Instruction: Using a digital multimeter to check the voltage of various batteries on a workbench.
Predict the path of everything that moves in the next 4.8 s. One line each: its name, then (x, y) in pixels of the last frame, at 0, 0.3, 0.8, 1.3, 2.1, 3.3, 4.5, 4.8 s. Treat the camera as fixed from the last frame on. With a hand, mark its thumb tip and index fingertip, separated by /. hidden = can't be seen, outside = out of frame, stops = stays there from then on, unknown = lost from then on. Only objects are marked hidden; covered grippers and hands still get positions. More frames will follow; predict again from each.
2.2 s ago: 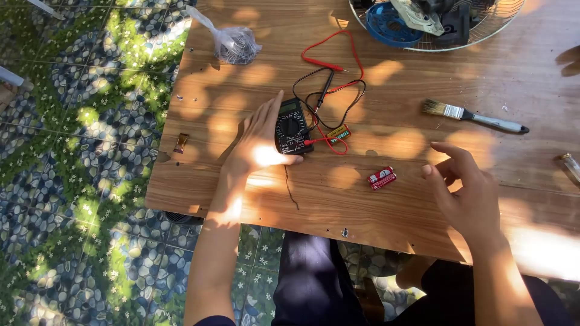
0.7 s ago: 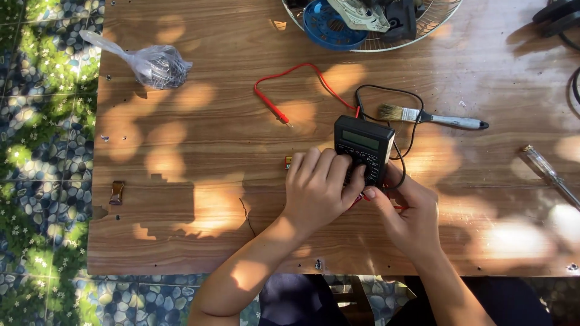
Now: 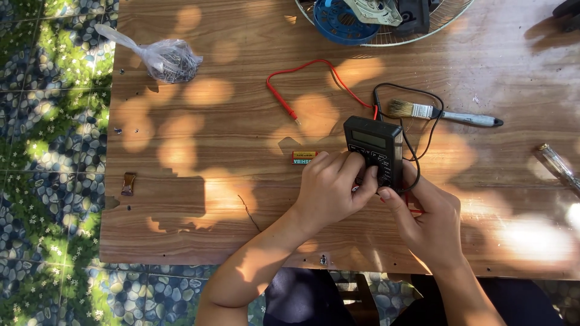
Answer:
black digital multimeter with test leads: (373, 154) (375, 154) (373, 159) (372, 155) (378, 142) (386, 145) (381, 144) (381, 147)
left hand: (371, 167)/(357, 177) (372, 170)/(356, 175) (369, 169)/(356, 177) (366, 168)/(350, 180) (369, 170)/(358, 170) (374, 176)/(365, 162) (369, 180)/(357, 161) (370, 180)/(356, 161)
right hand: (389, 191)/(394, 168) (389, 193)/(395, 168) (386, 195)/(394, 173) (382, 193)/(390, 165) (394, 187)/(415, 178) (397, 174)/(397, 170) (401, 188)/(403, 187) (398, 190)/(402, 188)

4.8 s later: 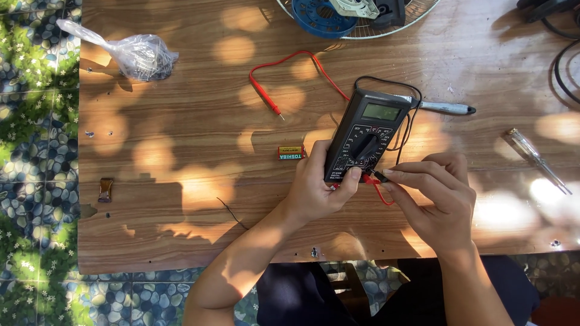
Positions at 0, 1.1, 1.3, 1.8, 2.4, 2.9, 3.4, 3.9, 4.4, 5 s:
black digital multimeter with test leads: (367, 138) (367, 140) (370, 142) (374, 156) (374, 157) (339, 127) (351, 134) (352, 134) (350, 127) (358, 133)
left hand: (358, 171)/(343, 153) (357, 172)/(342, 154) (357, 175)/(343, 154) (361, 185)/(347, 163) (361, 185)/(347, 166) (333, 157)/(325, 145) (345, 164)/(334, 150) (331, 166)/(332, 151) (329, 158)/(332, 147) (341, 163)/(336, 146)
right hand: (385, 179)/(388, 178) (379, 178)/(378, 174) (378, 187)/(394, 165) (382, 195)/(379, 164) (381, 190)/(382, 165) (374, 180)/(391, 170) (369, 177)/(370, 170) (370, 177)/(376, 173) (387, 176)/(388, 171) (406, 175)/(410, 180)

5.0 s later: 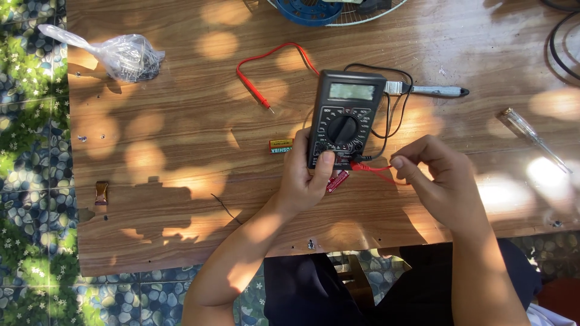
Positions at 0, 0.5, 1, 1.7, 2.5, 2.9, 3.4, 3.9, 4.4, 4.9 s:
black digital multimeter with test leads: (345, 121) (348, 124) (350, 125) (343, 124) (327, 126) (343, 132) (341, 130) (339, 128) (372, 147) (359, 141)
left hand: (329, 153)/(324, 136) (327, 151)/(327, 138) (331, 151)/(331, 138) (325, 156)/(326, 143) (321, 159)/(315, 136) (339, 161)/(329, 138) (329, 163)/(328, 141) (326, 158)/(328, 140) (345, 168)/(349, 147) (354, 156)/(344, 152)
right hand: (396, 161)/(400, 166) (359, 175)/(377, 148) (371, 169)/(368, 158) (367, 171)/(373, 173) (347, 177)/(358, 177) (360, 169)/(370, 166) (366, 169)/(370, 155) (357, 173)/(362, 156) (381, 162)/(374, 146) (368, 161)/(375, 147)

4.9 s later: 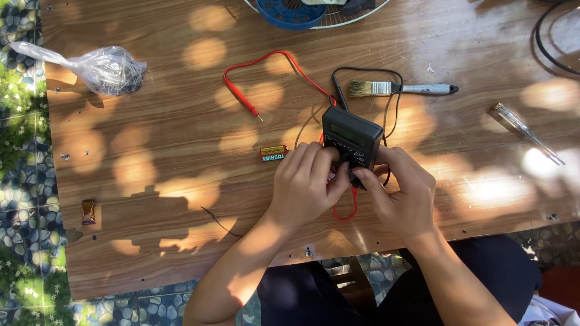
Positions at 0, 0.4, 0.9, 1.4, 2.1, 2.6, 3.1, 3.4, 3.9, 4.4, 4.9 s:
black digital multimeter with test leads: (351, 147) (351, 151) (343, 154) (361, 158) (351, 156) (360, 166) (363, 179) (364, 179) stops
left hand: (346, 162)/(336, 158) (342, 165)/(337, 167) (342, 168)/(333, 176) (326, 182)/(311, 168) (340, 170)/(327, 176) (343, 183)/(315, 145) (353, 190)/(342, 163) (358, 196)/(345, 169) stops
right hand: (361, 166)/(367, 151) (364, 168)/(366, 148) (358, 168)/(358, 151) (385, 168)/(373, 157) (361, 179)/(369, 168) (381, 173)/(370, 158) (397, 165)/(387, 146) (390, 171)/(384, 152) (391, 176)/(386, 157) (390, 179)/(383, 160) (390, 178)/(382, 159)

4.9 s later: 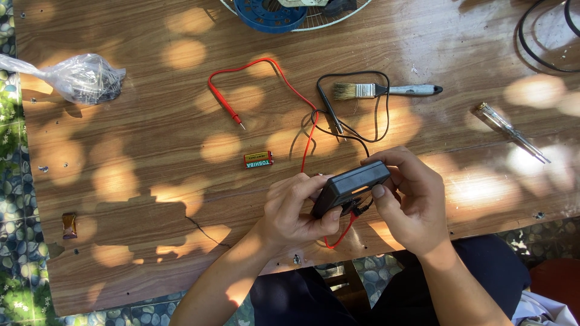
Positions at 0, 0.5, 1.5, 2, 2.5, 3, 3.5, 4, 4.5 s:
black digital multimeter with test leads: (350, 190) (349, 192) (350, 192) (350, 192) (350, 195) (354, 207) (352, 207) (350, 205) (346, 204)
left hand: (342, 207)/(330, 178) (343, 208)/(331, 178) (342, 208)/(330, 179) (342, 205)/(331, 179) (340, 205)/(330, 181) (343, 209)/(339, 183) (340, 204)/(337, 179) (331, 212)/(318, 182) (332, 229)/(314, 199)
right hand: (375, 185)/(366, 165) (376, 187)/(367, 168) (378, 186)/(366, 162) (377, 188)/(371, 166) (379, 193)/(376, 181) (390, 196)/(375, 176) (388, 196)/(372, 174) (380, 203)/(363, 188) (360, 209)/(346, 184)

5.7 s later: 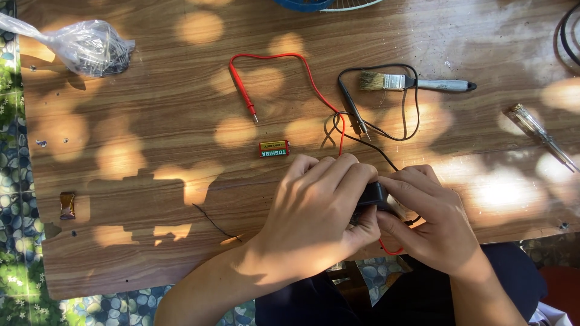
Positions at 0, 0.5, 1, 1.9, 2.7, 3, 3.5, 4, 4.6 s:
black digital multimeter with test leads: (367, 199) (377, 204) (377, 210) (369, 203) (374, 202) (391, 240) (394, 262) (401, 267) (395, 254)
left hand: (372, 205)/(369, 188) (372, 212)/(361, 193) (388, 212)/(379, 177) outside/(375, 277) outside/(391, 272) outside/(365, 288) (354, 277)/(342, 282) (364, 276)/(344, 282) outside/(358, 265)
right hand: (377, 210)/(371, 176) (376, 212)/(373, 185) (388, 218)/(380, 190) (380, 213)/(389, 184) (382, 207)/(390, 182) (398, 230)/(387, 214) (391, 259)/(372, 239) (394, 255)/(401, 256) (384, 232)/(378, 233)

